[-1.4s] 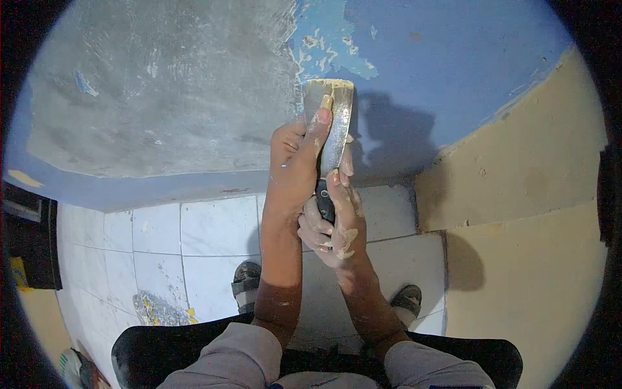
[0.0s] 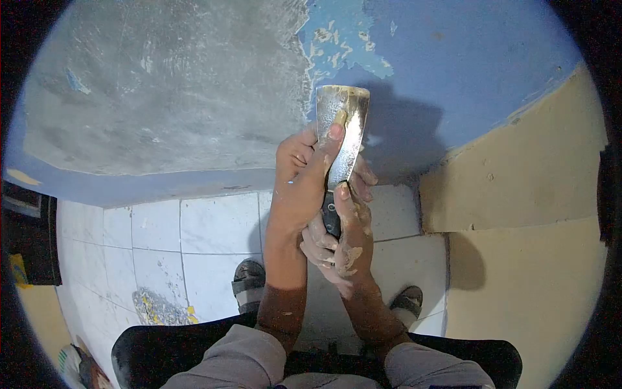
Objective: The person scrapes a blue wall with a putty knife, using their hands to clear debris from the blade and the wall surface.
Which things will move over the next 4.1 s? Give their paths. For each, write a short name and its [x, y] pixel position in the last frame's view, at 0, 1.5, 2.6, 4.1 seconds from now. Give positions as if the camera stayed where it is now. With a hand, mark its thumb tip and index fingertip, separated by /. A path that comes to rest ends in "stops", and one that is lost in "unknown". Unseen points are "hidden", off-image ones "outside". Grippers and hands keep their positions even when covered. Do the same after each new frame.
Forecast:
right hand: [349, 188]/[321, 208] [344, 186]/[319, 194] [350, 189]/[329, 209] [342, 186]/[319, 197]

